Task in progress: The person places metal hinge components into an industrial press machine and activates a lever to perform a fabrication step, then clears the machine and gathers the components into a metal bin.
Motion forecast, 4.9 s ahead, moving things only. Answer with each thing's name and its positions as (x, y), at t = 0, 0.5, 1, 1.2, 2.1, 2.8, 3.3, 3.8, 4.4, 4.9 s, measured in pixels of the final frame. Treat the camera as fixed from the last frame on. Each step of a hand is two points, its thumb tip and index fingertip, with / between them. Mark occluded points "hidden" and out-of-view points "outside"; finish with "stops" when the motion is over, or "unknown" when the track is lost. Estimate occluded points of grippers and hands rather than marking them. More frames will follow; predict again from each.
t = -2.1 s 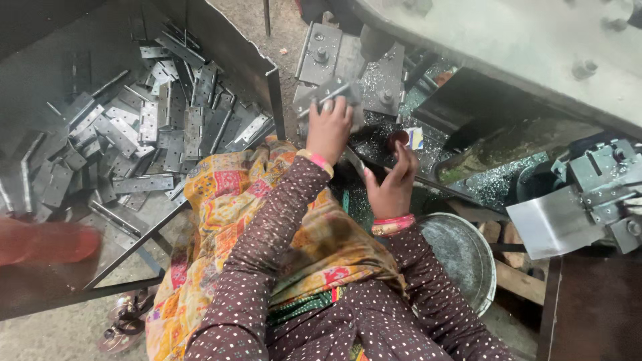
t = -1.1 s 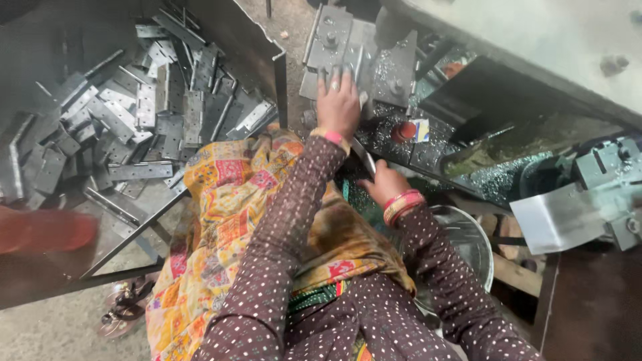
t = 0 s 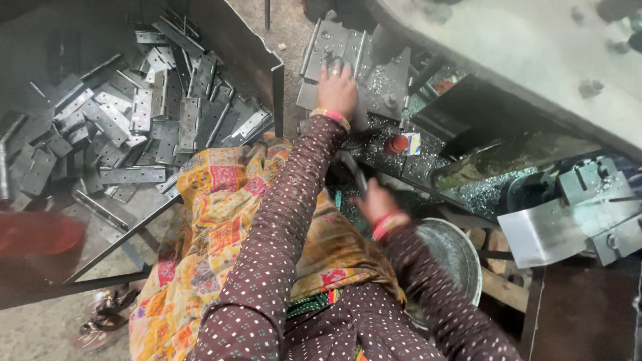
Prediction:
metal press lever handle: (358, 176) (340, 186) (318, 179) (320, 176) (363, 173) (366, 171) (355, 192) (361, 188) (352, 190) (355, 190)
steel hinge: hidden (179, 123) (180, 128) (187, 123) (317, 89) (349, 112) (353, 90) (357, 80) stops
left hand: (352, 85)/(350, 76) (247, 115)/(242, 100) (209, 114)/(200, 95) (204, 108)/(198, 93) (322, 113)/(327, 97) (350, 140)/(338, 118) (345, 122)/(341, 108) (350, 107)/(345, 93) (347, 110)/(342, 101) (347, 117)/(343, 102)
right hand: (352, 198)/(370, 189) (356, 188)/(373, 171) (355, 186)/(368, 171) (357, 187)/(371, 172) (347, 192)/(369, 173) (345, 193)/(369, 176) (343, 216)/(361, 202) (346, 205)/(367, 195) (344, 212)/(363, 204) (348, 207)/(362, 201)

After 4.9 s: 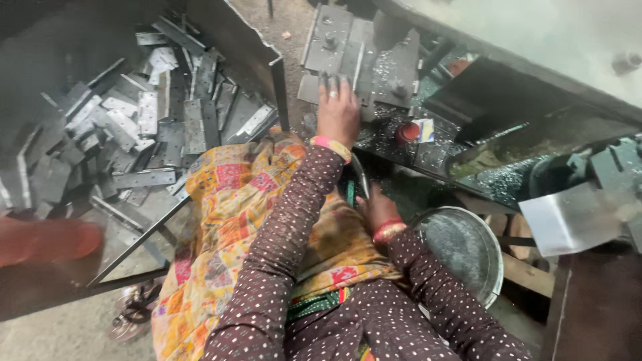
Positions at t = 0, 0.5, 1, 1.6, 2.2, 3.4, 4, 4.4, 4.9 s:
metal press lever handle: (362, 180) (362, 175) (346, 143) (373, 162) (379, 164) (371, 167) (363, 178) (373, 165) (370, 165)
steel hinge: (357, 68) (361, 50) (365, 36) (365, 36) (364, 95) (361, 77) (357, 78) (361, 65) (364, 56)
left hand: (352, 105)/(348, 90) (357, 91)/(355, 81) (376, 148)/(385, 128) (356, 73)/(349, 51) (351, 124)/(353, 107) (355, 110)/(352, 93) (349, 112)/(347, 99) (357, 95)/(351, 81) (359, 89)/(356, 79)
right hand: (358, 197)/(373, 190) (358, 192)/(374, 187) (358, 197)/(373, 187) (364, 176)/(383, 172) (363, 175)/(383, 166) (362, 188)/(380, 176) (358, 195)/(376, 185) (364, 187)/(384, 175) (364, 189)/(385, 176)

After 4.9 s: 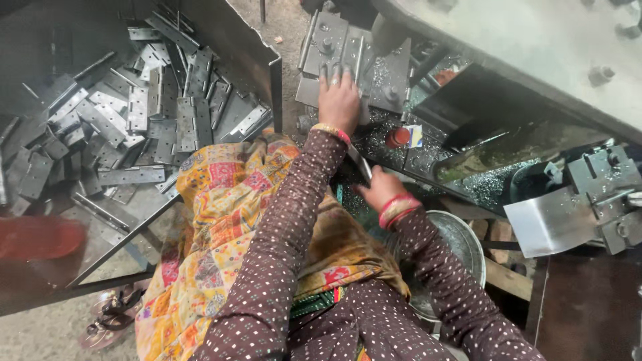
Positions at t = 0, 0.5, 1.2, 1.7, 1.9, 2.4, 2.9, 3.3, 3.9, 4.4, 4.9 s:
metal press lever handle: (362, 165) (362, 171) (347, 178) (343, 173) (349, 173) (359, 170) (361, 168) (354, 182) (359, 174) stops
steel hinge: hidden hidden (156, 130) (164, 132) (158, 125) (320, 89) (348, 97) (350, 90) (354, 72) (356, 64) (357, 53)
left hand: (352, 93)/(348, 83) (350, 90)/(349, 80) (186, 120)/(177, 113) (185, 123)/(180, 117) (175, 120)/(170, 111) (322, 110)/(325, 91) (344, 125)/(341, 106) (343, 122)/(341, 103) (350, 106)/(346, 93) (348, 96)/(347, 87) (350, 85)/(347, 76)
right hand: (355, 191)/(375, 178) (354, 193)/(375, 183) (353, 193)/(378, 186) (354, 191)/(377, 184) (354, 191)/(376, 182) (352, 188)/(374, 182) (350, 188)/(373, 179) (349, 205)/(368, 195) (355, 198)/(373, 186) (350, 199)/(372, 187) (350, 198)/(370, 191)

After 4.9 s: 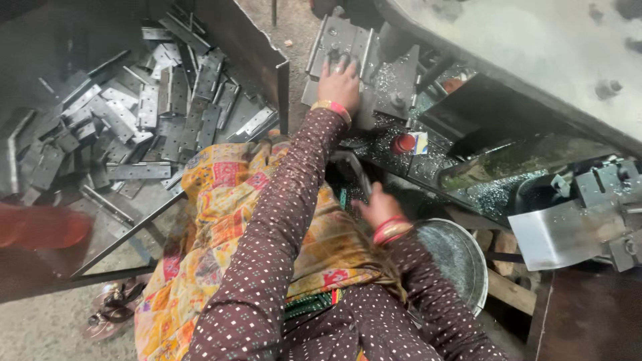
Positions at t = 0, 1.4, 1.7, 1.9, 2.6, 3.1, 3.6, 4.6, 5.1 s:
metal press lever handle: (361, 178) (362, 176) (357, 185) (364, 174) (353, 188) (356, 182) (362, 183) (360, 176) (354, 188)
steel hinge: (365, 55) (358, 93) (359, 91) (358, 77) (356, 68) (365, 46) (360, 53) stops
steel hinge: hidden hidden hidden hidden hidden hidden (154, 136) (349, 107) (354, 95)
left hand: (358, 86)/(355, 78) (352, 123)/(350, 111) (348, 123)/(347, 109) (352, 106)/(349, 97) (354, 103)/(353, 96) (358, 85)/(357, 83) (187, 139)/(172, 129) (341, 142)/(340, 117) (345, 119)/(343, 103)

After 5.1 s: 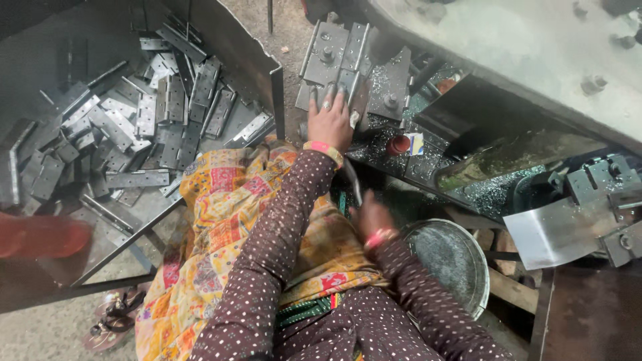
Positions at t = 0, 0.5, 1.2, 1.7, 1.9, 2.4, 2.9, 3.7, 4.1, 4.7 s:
metal press lever handle: (355, 187) (360, 177) (353, 191) (358, 190) (362, 178) (360, 173) (360, 174) (364, 182) (360, 178) (364, 171)
steel hinge: (352, 93) (353, 79) (356, 71) (366, 57) (358, 65) (346, 109) (340, 98) (353, 84) (352, 79) (359, 57)
left hand: (344, 117)/(342, 102) (348, 107)/(343, 94) (349, 103)/(345, 95) (354, 85)/(352, 79) (346, 108)/(347, 98) (354, 126)/(355, 119) (338, 125)/(327, 104) (351, 109)/(347, 97) (348, 109)/(345, 95) (353, 89)/(351, 82)
right hand: (350, 209)/(367, 199) (353, 203)/(375, 188) (347, 210)/(366, 196) (350, 207)/(369, 200) (353, 197)/(375, 192) (350, 196)/(373, 187) (351, 201)/(374, 189) (354, 204)/(375, 192) (353, 201)/(373, 190) (355, 196)/(377, 186)

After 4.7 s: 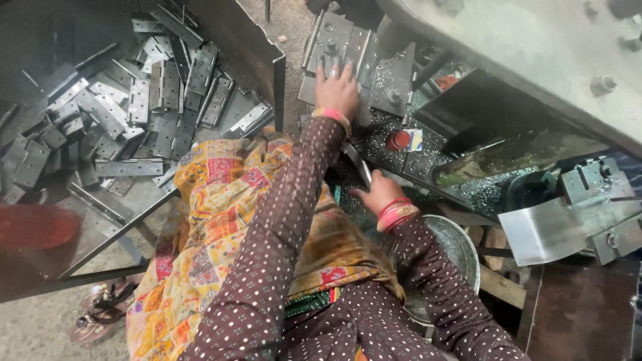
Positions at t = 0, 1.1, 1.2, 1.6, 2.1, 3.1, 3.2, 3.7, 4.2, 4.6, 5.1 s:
metal press lever handle: (362, 168) (357, 178) (356, 178) (355, 175) (356, 174) (347, 195) (348, 190) (350, 184) (350, 180) (358, 180) (355, 176)
steel hinge: hidden (128, 148) (143, 131) (300, 85) (344, 115) (346, 85) (346, 81) (354, 63) (352, 45) (347, 129) (328, 101)
left hand: (353, 86)/(352, 79) (154, 146)/(149, 143) (157, 137)/(153, 132) (314, 129)/(315, 111) (340, 145)/(333, 129) (346, 111)/(338, 95) (343, 111)/(338, 94) (348, 103)/(346, 91) (344, 85)/(344, 78) (340, 150)/(341, 136) (350, 120)/(352, 109)
right hand: (352, 194)/(375, 184) (348, 200)/(371, 191) (347, 199)/(370, 191) (343, 194)/(366, 189) (343, 195)/(368, 185) (340, 211)/(357, 202) (342, 211)/(361, 202) (339, 210)/(361, 198) (341, 205)/(361, 195) (345, 196)/(368, 189) (343, 196)/(367, 188)

